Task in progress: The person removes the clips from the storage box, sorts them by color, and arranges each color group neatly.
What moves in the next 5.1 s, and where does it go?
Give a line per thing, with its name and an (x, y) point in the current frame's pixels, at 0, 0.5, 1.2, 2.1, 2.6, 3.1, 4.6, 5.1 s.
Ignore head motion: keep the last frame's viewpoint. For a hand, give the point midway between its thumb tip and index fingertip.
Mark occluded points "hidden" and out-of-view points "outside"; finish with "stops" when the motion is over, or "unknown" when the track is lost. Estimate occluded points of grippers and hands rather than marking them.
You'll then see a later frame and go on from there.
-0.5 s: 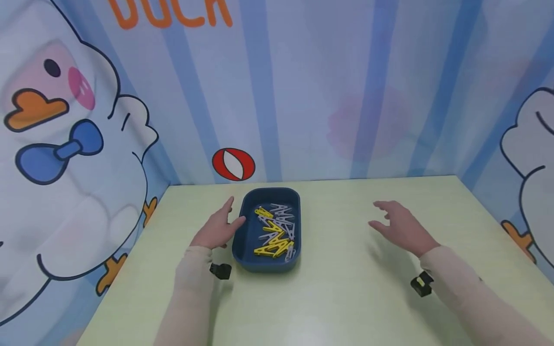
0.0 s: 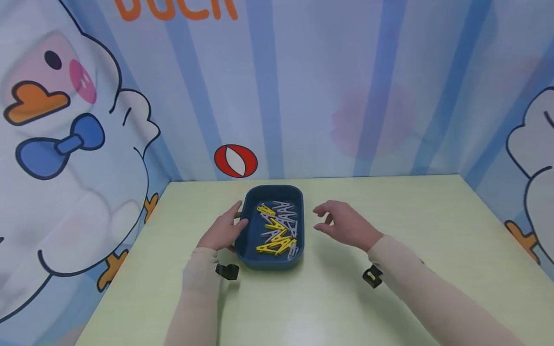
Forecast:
yellow clothespin: (267, 248) (267, 248) (267, 248) (259, 242) (276, 208) (311, 194) hidden (325, 217)
right hand: (311, 217) (271, 225) (264, 238) (262, 237) (279, 214) (312, 197) (320, 210) (283, 206)

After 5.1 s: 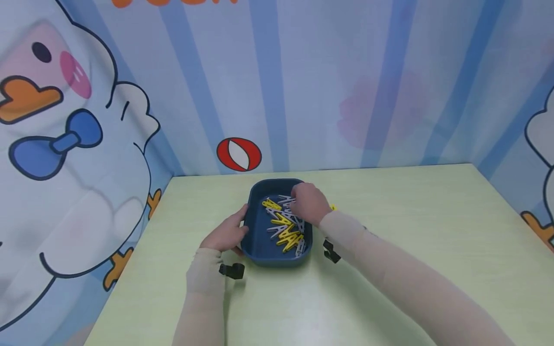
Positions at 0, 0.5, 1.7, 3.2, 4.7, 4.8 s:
yellow clothespin: (287, 238) (287, 238) hidden (274, 233) hidden (350, 211)
right hand: (290, 201) (284, 229) (277, 235) (272, 228) (345, 198) (345, 199)

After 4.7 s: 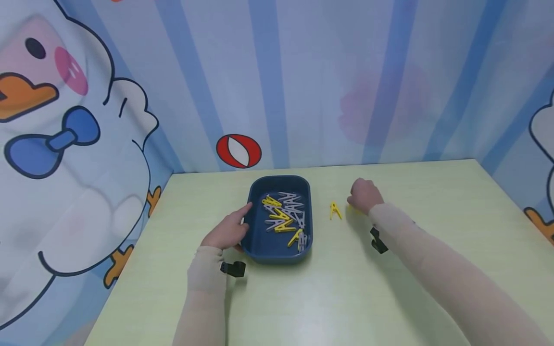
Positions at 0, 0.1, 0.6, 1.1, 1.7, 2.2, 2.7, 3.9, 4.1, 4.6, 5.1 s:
yellow clothespin: (284, 227) (284, 227) (284, 227) (284, 227) (284, 227) (284, 227) (284, 227) (279, 228) (278, 226) (280, 216) (286, 202)
right hand: (346, 195) (346, 196) (344, 202) (335, 191) (283, 206) (278, 221) (279, 222) (281, 224) (280, 224) (282, 217) (289, 205)

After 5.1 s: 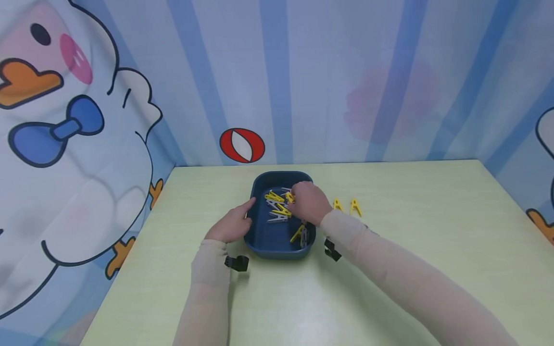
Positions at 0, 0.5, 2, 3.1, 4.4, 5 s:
yellow clothespin: (290, 198) (308, 183) (368, 195) (369, 201) hidden (373, 206)
right hand: (292, 201) (306, 188) (362, 196) (363, 201) (333, 188) (306, 193)

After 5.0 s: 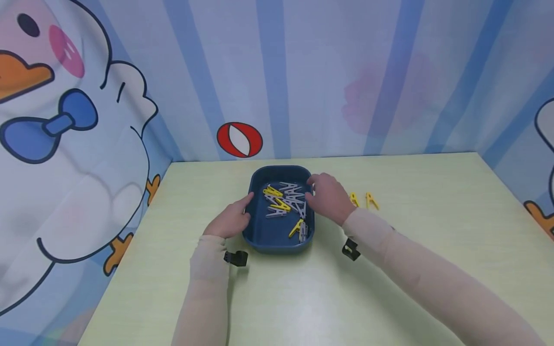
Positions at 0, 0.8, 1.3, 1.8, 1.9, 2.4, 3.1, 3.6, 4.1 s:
yellow clothespin: (297, 228) (297, 228) hidden hidden hidden hidden (285, 214) (296, 207) (312, 202)
right hand: (304, 188) (284, 212) (282, 217) (281, 220) (281, 221) (280, 222) (285, 215) (293, 209) (306, 202)

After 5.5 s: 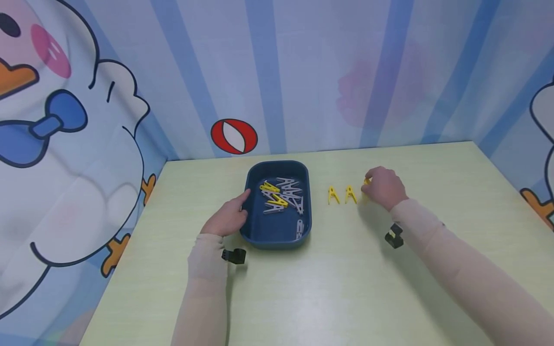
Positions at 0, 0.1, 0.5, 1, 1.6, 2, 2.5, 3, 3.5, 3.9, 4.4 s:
yellow clothespin: (368, 182) (371, 182) (381, 180) (386, 184) (384, 187) (385, 187) (386, 189) stops
right hand: (358, 182) (362, 182) (373, 181) (377, 184) (377, 186) (377, 186) (370, 179) (332, 176) (292, 181) (280, 185) (277, 191)

